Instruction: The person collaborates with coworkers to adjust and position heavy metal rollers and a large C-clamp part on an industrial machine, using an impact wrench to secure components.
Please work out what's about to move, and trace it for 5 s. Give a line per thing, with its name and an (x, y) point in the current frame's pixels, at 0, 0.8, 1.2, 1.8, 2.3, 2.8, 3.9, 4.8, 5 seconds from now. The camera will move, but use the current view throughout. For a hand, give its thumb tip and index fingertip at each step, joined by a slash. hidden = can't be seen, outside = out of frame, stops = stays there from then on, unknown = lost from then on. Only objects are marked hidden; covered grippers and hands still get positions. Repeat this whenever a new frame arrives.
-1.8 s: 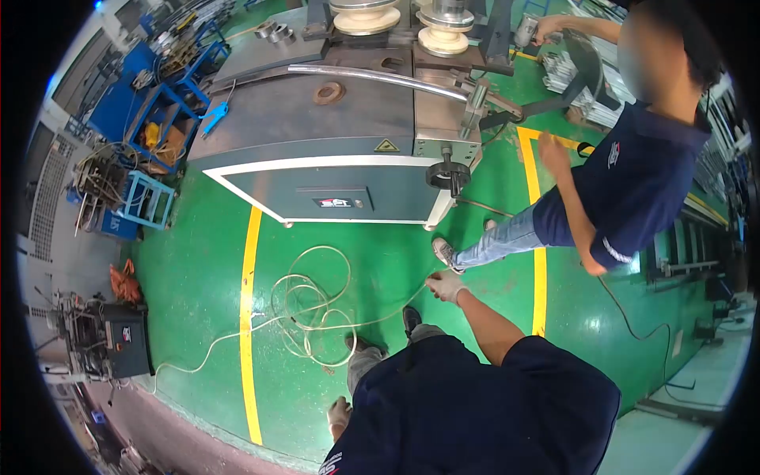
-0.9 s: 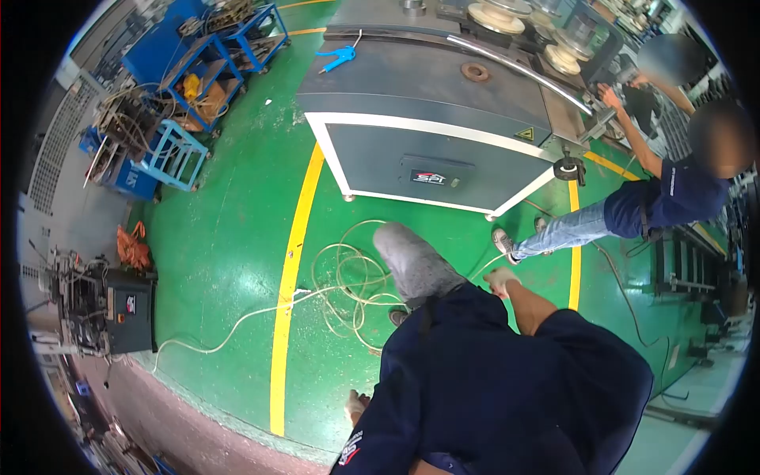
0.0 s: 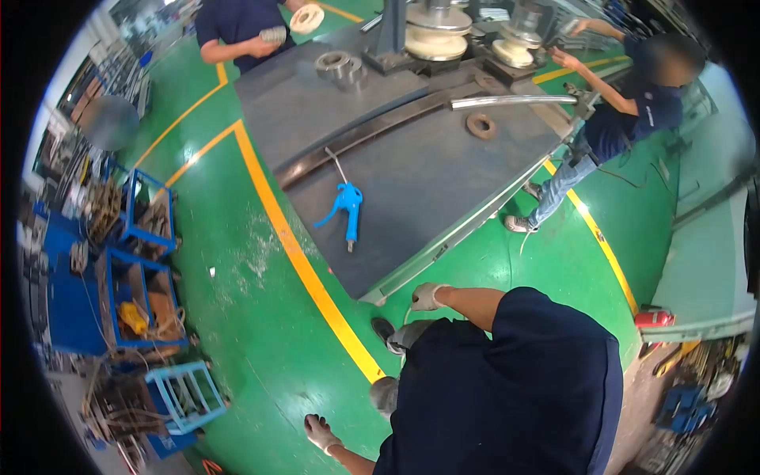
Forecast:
silver pneumatic impact wrench: (554, 42) (554, 42) (554, 42) (554, 42) (554, 42) (554, 42) (530, 103) (582, 82) (585, 71)
left hand: (313, 412)/(315, 411) (363, 345)/(358, 345) (476, 280)/(464, 282) (569, 137)/(565, 137) (538, 126)/(525, 114) (535, 122)/(528, 115) (529, 117)/(523, 113) (522, 110)/(515, 105) (518, 104)/(511, 99)
right hand: (415, 308)/(418, 302) (508, 342)/(505, 345) (575, 257)/(573, 256) (603, 154)/(598, 156) (604, 156)/(599, 162) (597, 134)/(593, 137) (544, 97)/(536, 94) (585, 87)/(580, 84) (587, 73)/(581, 71)

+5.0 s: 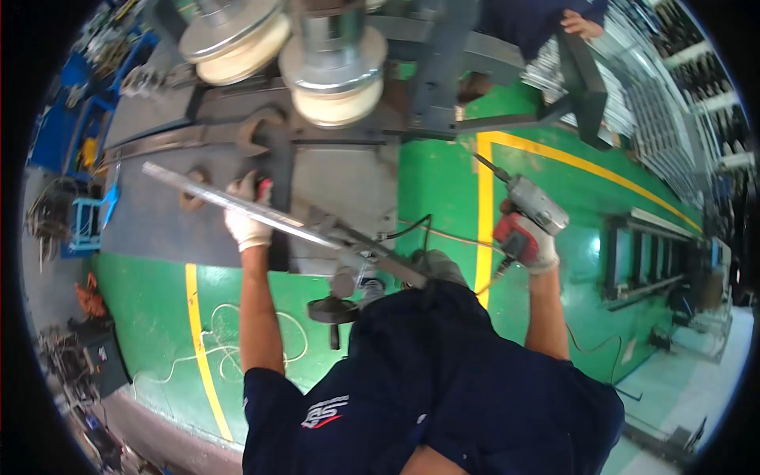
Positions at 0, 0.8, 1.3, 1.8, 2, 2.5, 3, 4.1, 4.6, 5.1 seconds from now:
silver pneumatic impact wrench: (536, 207) (562, 107) (544, 85) (522, 41) (495, 41) (483, 22) (431, 15) (439, 32) (443, 28) (442, 21)
left hand: (267, 185)/(253, 173) (324, 261)/(286, 265) (439, 157)/(405, 143) (429, 119)/(401, 111) (389, 97)/(374, 91) (393, 110)/(387, 97) (380, 122)/(367, 113) (385, 116)/(376, 107) (381, 115)/(373, 105) (385, 109)/(375, 96)
right hand: (513, 217)/(507, 203) (539, 136)/(519, 135) (540, 114)/(529, 100) (512, 67)/(504, 66) (492, 67)/(489, 67) (479, 56)/(489, 56) (454, 35)/(453, 36) (464, 41)/(467, 38) (469, 38)/(471, 34) (467, 39)/(472, 33)

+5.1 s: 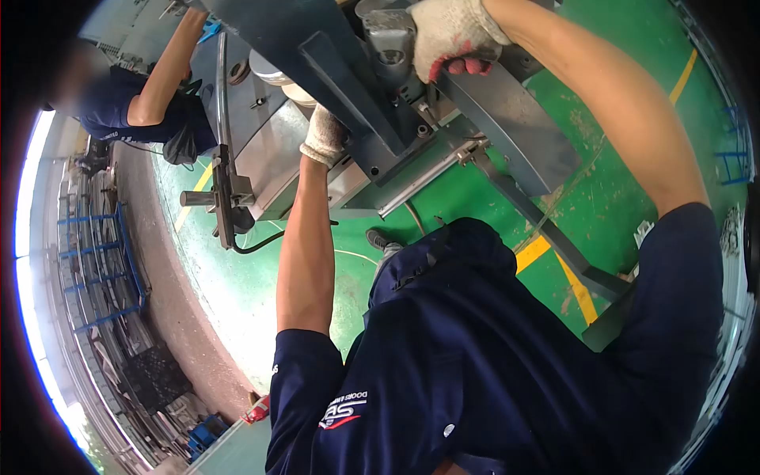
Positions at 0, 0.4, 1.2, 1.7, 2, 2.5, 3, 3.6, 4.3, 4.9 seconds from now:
silver pneumatic impact wrench: (389, 39) (404, 43) (496, 73) (536, 99) (527, 104) (483, 88) (497, 102) (498, 123) stops
left hand: (351, 111)/(355, 93) (347, 102)/(354, 85) (413, 108)/(408, 103) (393, 100)/(389, 91) (394, 97)/(391, 90) (395, 104)/(396, 90) (400, 104)/(396, 93) (400, 107)/(402, 93) (403, 105)/(403, 89) (383, 154)/(375, 132)
right hand: (432, 80)/(446, 74) (434, 82)/(450, 80) (520, 118)/(515, 100) (551, 139)/(553, 121) (540, 145)/(542, 126) (498, 134)/(500, 107) (511, 146)/(517, 120) (507, 165)/(507, 142) (507, 165)/(509, 149) (502, 165)/(497, 137)

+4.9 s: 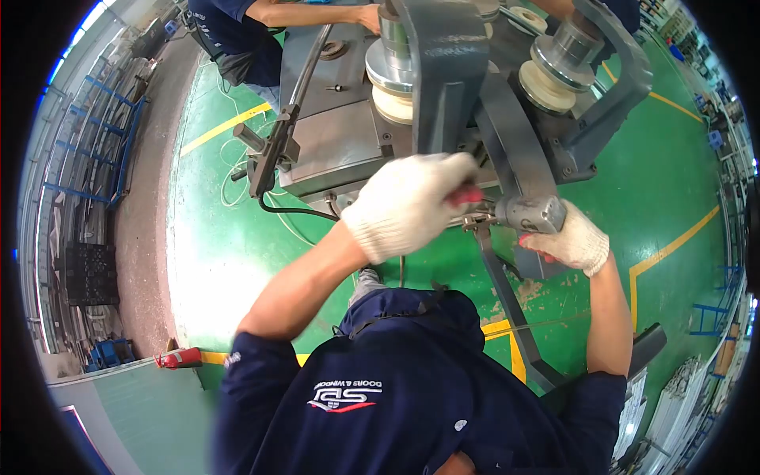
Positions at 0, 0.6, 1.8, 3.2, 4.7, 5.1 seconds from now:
silver pneumatic impact wrench: (531, 214) (530, 187) (498, 161) (512, 176) (554, 173) (557, 172)
dark socket head bolt: (471, 180) hidden (339, 93) stops
left hand: (454, 194)/(456, 175) (337, 106)/(334, 96) (337, 102)/(316, 100) (475, 198)/(474, 179) (346, 110)/(342, 99) (349, 94)/(342, 82)
right hand: (523, 242)/(526, 220) (515, 211)/(518, 195) (497, 194)/(511, 185) (516, 215)/(530, 205) (543, 184)/(530, 193) (543, 184)/(534, 195)

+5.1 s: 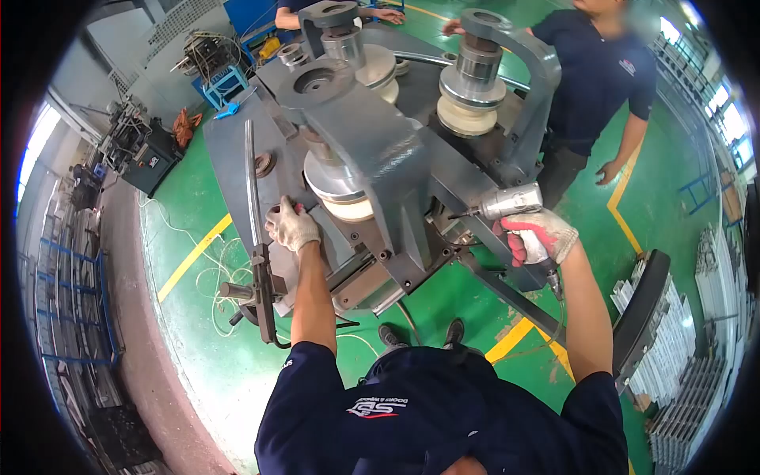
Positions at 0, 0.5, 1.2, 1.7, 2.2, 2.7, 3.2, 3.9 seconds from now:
silver pneumatic impact wrench: (512, 203) (518, 201) (398, 280) (373, 249) (379, 246) (377, 244) (372, 248) (421, 271)
left hand: (300, 209)/(288, 199) (339, 261)/(320, 250) (383, 275)/(370, 248) (379, 273)/(365, 242) (382, 274)/(363, 238) (382, 265)/(368, 245) (384, 265)/(371, 247) (387, 264)/(378, 251)
right hand: (505, 221)/(501, 232) (514, 219)/(504, 225) (381, 305)/(397, 285) (360, 277)/(373, 261) (365, 275)/(381, 261) (366, 276)/(378, 264) (359, 281)/(375, 259) (405, 300)/(414, 279)

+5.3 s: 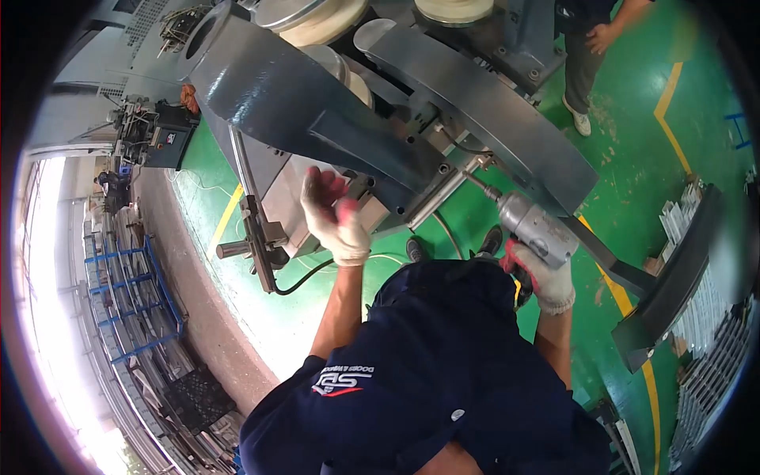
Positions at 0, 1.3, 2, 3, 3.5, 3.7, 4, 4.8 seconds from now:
silver pneumatic impact wrench: (537, 230) (462, 277) (657, 254) (644, 100) (631, 88) (628, 79) (616, 62) (630, 15)
large dark gray C-shaped bracket: (291, 97) (280, 80) (294, 88) (252, 160) (236, 181) (247, 155) (270, 142) (267, 146)
left hand: (356, 188)/(313, 165) (400, 170)/(342, 127) (402, 196)/(352, 140) (416, 185)/(396, 175) (399, 199)/(363, 179) (404, 186)/(378, 172) (425, 172)/(394, 167) (427, 178)/(389, 169)
right hand: (513, 249)/(510, 231) (445, 303)/(446, 270) (615, 246)/(636, 207) (624, 97)/(624, 85) (614, 91)/(613, 78) (613, 82)/(610, 72) (602, 68)/(604, 64) (623, 17)/(617, 20)

